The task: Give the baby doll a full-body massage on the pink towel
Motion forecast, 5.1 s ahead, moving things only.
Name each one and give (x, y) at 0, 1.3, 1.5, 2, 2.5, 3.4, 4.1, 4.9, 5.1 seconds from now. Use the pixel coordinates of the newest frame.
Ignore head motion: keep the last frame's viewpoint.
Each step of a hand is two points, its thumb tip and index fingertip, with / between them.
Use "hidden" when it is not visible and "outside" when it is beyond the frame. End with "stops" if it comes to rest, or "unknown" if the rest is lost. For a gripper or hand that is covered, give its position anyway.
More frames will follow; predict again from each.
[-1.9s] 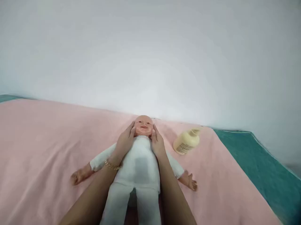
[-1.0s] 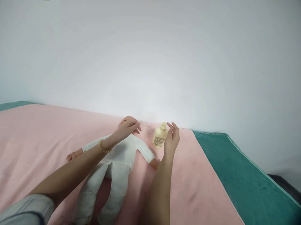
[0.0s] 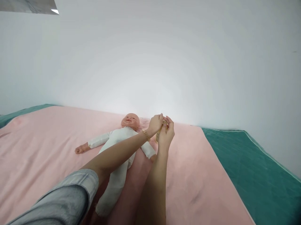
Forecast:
baby doll in white outfit: (120, 148) (120, 148) (120, 148) (121, 149) (124, 150) (126, 153) stops
left hand: (166, 116)/(166, 116) (118, 143)/(125, 122) (113, 141)/(123, 126) (99, 119)/(108, 125) (117, 148)/(119, 152) (116, 134)/(119, 127) (112, 132)/(116, 128) (121, 154)/(130, 147) (121, 155)/(128, 135)
right hand: (166, 123)/(166, 115) (115, 123)/(118, 117) (118, 123)/(116, 120) (101, 145)/(101, 136) (124, 145)/(133, 132) (125, 150)/(134, 134) (117, 140)/(125, 129) (128, 148)/(136, 134) (126, 148)/(136, 134)

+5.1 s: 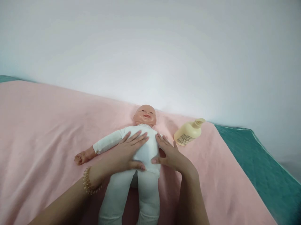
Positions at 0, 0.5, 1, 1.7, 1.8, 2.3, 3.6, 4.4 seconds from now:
left hand: (145, 167)/(149, 138) (129, 165)/(130, 130) (129, 166)/(130, 131) (142, 163)/(157, 166) (143, 164)/(156, 166) (139, 165)/(138, 130) (129, 165)/(131, 129) (151, 177)/(164, 168)
right hand: (151, 157)/(156, 134) (142, 168)/(143, 142) (136, 151)/(139, 132) (151, 166)/(156, 135) (151, 166)/(156, 136) (150, 169)/(155, 135) (147, 160)/(152, 134) (154, 163)/(155, 135)

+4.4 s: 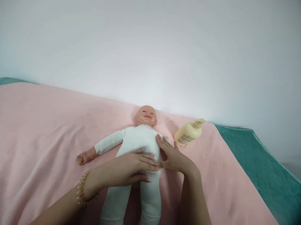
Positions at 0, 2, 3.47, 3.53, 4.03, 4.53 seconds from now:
left hand: (152, 176)/(165, 168) (90, 155)/(94, 149) (135, 161)/(138, 163) (135, 160)/(138, 163) (133, 156)/(138, 148) (82, 137)/(80, 136)
right hand: (155, 163)/(156, 136) (182, 175)/(183, 169) (149, 161)/(140, 155) (150, 161)/(141, 156) (167, 158)/(156, 145) (191, 166)/(185, 159)

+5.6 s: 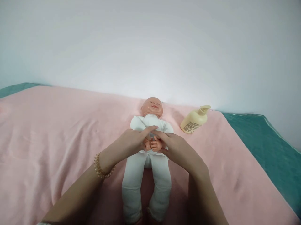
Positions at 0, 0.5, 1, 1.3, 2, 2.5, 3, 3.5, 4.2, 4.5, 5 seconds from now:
right hand: (160, 145)/(151, 133) (169, 141)/(158, 133) (198, 145)/(195, 138) (197, 148)/(194, 145) (170, 137)/(165, 121) (168, 144)/(156, 136) (191, 137)/(185, 133) (198, 147)/(199, 144) (171, 147)/(159, 140) (163, 148)/(158, 142) (162, 145)/(156, 143)

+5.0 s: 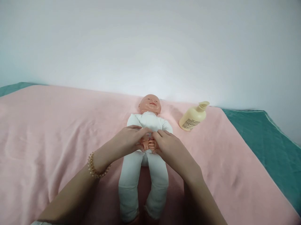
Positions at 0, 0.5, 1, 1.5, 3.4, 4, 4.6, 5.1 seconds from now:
left hand: (143, 143)/(150, 135) (107, 122)/(106, 122) (100, 128)/(94, 131) (121, 118)/(123, 106) unknown
right hand: (160, 143)/(153, 141) (199, 139)/(197, 138) (195, 144)/(197, 142) (185, 132)/(186, 121) (192, 144)/(187, 139) (168, 141)/(157, 133) (156, 142)/(150, 138) (194, 135)/(192, 132)

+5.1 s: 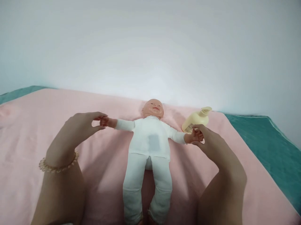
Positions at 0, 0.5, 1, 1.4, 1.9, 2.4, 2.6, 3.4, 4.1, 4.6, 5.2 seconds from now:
left hand: (104, 122)/(106, 119) (102, 126)/(101, 129) (136, 129)/(141, 124) (147, 145)/(154, 136) (144, 141)/(149, 136) (102, 122)/(101, 118) (103, 126)/(103, 126) (144, 143)/(148, 133) (146, 144)/(152, 141) (120, 122)/(123, 118) (100, 134)/(99, 132)
right hand: (196, 140)/(195, 137) (197, 150)/(192, 144) (179, 137)/(175, 122) (165, 148)/(152, 135) (169, 146)/(160, 138) (202, 148)/(196, 141) (198, 149)/(195, 143) (166, 143)/(161, 130) (160, 146)/(153, 142) (194, 139)/(189, 137) (195, 150)/(196, 143)

